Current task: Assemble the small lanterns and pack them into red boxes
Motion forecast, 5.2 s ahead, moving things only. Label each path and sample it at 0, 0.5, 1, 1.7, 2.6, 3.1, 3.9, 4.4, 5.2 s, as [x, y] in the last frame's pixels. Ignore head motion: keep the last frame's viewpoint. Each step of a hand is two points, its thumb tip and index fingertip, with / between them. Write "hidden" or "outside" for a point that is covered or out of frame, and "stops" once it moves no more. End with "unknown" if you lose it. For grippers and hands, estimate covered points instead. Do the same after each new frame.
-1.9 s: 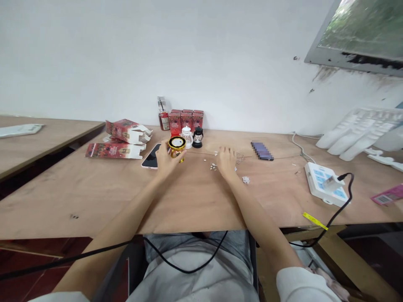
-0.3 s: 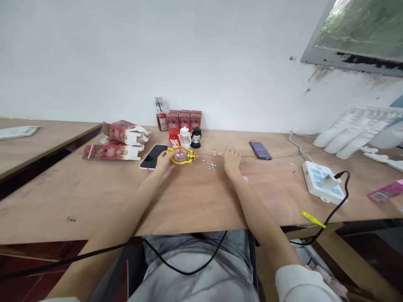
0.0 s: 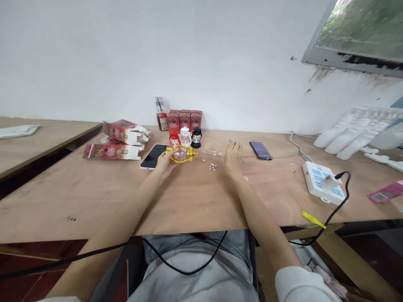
gold lantern: [181, 154] [181, 154] [182, 155] [186, 156] [187, 156] [187, 157] [188, 156] [194, 155] [183, 149]
thin wire lantern handle: [229, 144] [225, 146] [221, 153] [202, 155] [204, 155] [204, 156] [205, 154] [213, 148] hidden
left hand: [179, 150]/[176, 149] [178, 149]/[177, 148] [179, 150]/[177, 149] [182, 152]/[183, 149] [182, 151]/[184, 148] [183, 152]/[184, 149] [186, 153]/[180, 150] [195, 164]/[189, 153] [189, 159]/[184, 150]
right hand: [231, 148]/[230, 143] [232, 148]/[229, 149] [230, 152]/[227, 152] [205, 151]/[204, 153] [204, 153]/[204, 154] [203, 155]/[203, 157] [206, 153]/[206, 155] [218, 145]/[215, 147] [191, 166]/[182, 157]

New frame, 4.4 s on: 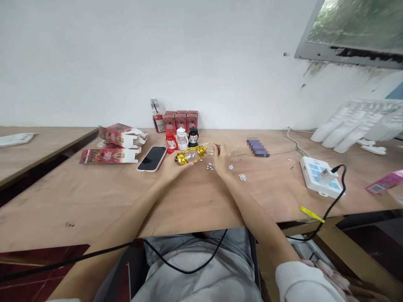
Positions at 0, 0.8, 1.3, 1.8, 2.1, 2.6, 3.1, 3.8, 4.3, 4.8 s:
gold lantern: [191, 155] [180, 150] [175, 154] [180, 156] [191, 162] [200, 159] stops
red cardboard box: [121, 136] [121, 136] [121, 136] [121, 136] [121, 136] [119, 133] [113, 126] [150, 132] [172, 142] [178, 146]
left hand: [192, 165]/[186, 154] [186, 159]/[181, 151] [176, 149]/[179, 153] [190, 163]/[180, 151] [193, 175]/[192, 158] [131, 145]/[130, 134] [130, 128]/[128, 129] [164, 138]/[161, 140] [181, 154]/[178, 151] [184, 157]/[182, 151]
right hand: [215, 144]/[212, 147] [188, 167]/[179, 158] [210, 159]/[208, 154] [200, 159]/[201, 153] [186, 170]/[192, 154] [195, 160]/[205, 145] [196, 163]/[195, 151] [196, 165]/[193, 163] [194, 165]/[189, 154] [194, 162]/[195, 151]

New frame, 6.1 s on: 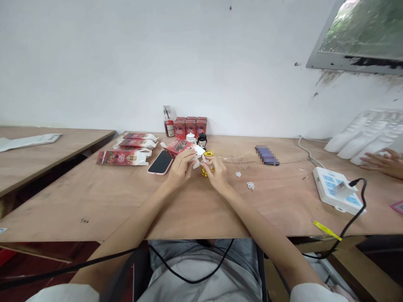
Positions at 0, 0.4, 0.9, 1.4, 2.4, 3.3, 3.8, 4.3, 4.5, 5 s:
red cardboard box: [185, 151] [184, 150] [184, 157] [181, 163] [182, 163] [184, 165] [183, 166] [188, 161] [185, 161] [191, 159]
left hand: [194, 163]/[197, 156] [194, 163]/[198, 156] [198, 165]/[201, 157] [202, 177]/[203, 161] [197, 168]/[197, 156] [198, 171]/[196, 162] [199, 173]/[198, 164] [178, 157]/[175, 149] [169, 147]/[168, 146] [194, 161]/[187, 143]
right hand: [203, 164]/[204, 166] [204, 164]/[201, 158] [209, 164]/[200, 160] [210, 164]/[200, 154] [207, 162]/[205, 153] [199, 164]/[201, 161] [197, 167]/[200, 157] [194, 174]/[198, 161] [191, 178]/[188, 176] [204, 164]/[208, 149]

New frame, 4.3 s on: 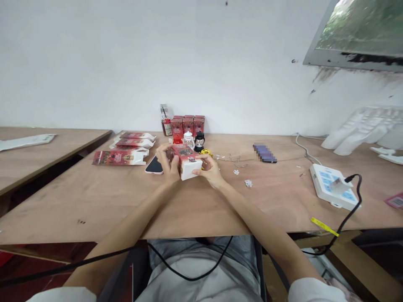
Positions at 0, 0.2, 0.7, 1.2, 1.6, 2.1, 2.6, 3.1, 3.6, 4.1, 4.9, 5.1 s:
gold lantern: [206, 159] [206, 159] [206, 162] [214, 152] [216, 144] [206, 154] [204, 155] [205, 158] [205, 162] [206, 165] hidden hidden
red cardboard box: [185, 160] [182, 160] [188, 157] [192, 158] [197, 158] [200, 162] [201, 162] [202, 163] [205, 165] [204, 171] [203, 177] [203, 176]
left hand: [175, 156]/[173, 148] [167, 146]/[166, 145] [192, 160]/[185, 142] [198, 165]/[184, 146] [202, 171]/[191, 153] [203, 172]/[196, 156] [203, 173]/[200, 154] [202, 173]/[203, 157] [204, 178]/[205, 161] [204, 180]/[202, 159] [205, 180]/[204, 163] [205, 179]/[203, 163]
right hand: [192, 173]/[196, 160] [189, 177]/[186, 175] [202, 163]/[206, 148] [215, 150]/[224, 140] [219, 145]/[225, 132] [203, 157]/[211, 147] [204, 159]/[206, 155] [207, 158]/[204, 160] [220, 149]/[216, 141] [221, 150]/[217, 139] [210, 159]/[200, 159] [213, 159]/[199, 155]

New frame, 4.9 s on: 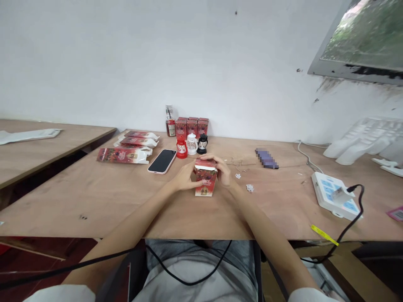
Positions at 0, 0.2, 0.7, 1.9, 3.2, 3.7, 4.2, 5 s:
red cardboard box: [205, 179] [205, 178] [205, 177] [203, 166] [214, 132] [213, 130] stops
black lantern: [202, 144] [202, 144] [202, 144] [202, 144] [202, 144] [202, 144] [196, 128] [186, 174]
left hand: [207, 182]/[206, 165] [207, 181]/[205, 165] [206, 178]/[204, 159] [202, 180]/[203, 164] [199, 178]/[196, 167] [199, 178]/[197, 166] [199, 177]/[197, 166] [187, 161]/[191, 160]
right hand: [213, 162]/[203, 161] [216, 162]/[202, 157] [211, 160]/[203, 160] [197, 169]/[210, 151] [210, 138]/[217, 133] unknown

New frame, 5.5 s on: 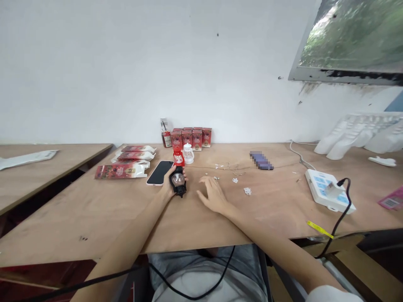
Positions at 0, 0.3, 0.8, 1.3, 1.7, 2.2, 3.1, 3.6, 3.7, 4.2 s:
black lantern: [178, 181] [180, 182] [183, 181] [183, 172] [193, 176] stops
small button battery: hidden hidden hidden hidden hidden [205, 171] [198, 177] [198, 175] [198, 175] [198, 179]
left hand: [177, 166]/[183, 168] [181, 166]/[186, 168] [184, 166]/[186, 168] [193, 171]/[184, 162] [201, 180]/[194, 170] [201, 181]/[197, 170] [199, 182]/[200, 171] stops
right hand: [199, 191]/[198, 183] [202, 182]/[212, 170] [206, 173]/[198, 171] [213, 179]/[207, 179] [213, 178]/[207, 178] [208, 172]/[202, 172] [199, 176]/[196, 178] [199, 176]/[196, 178] [199, 176]/[196, 175] [196, 178]/[202, 172]

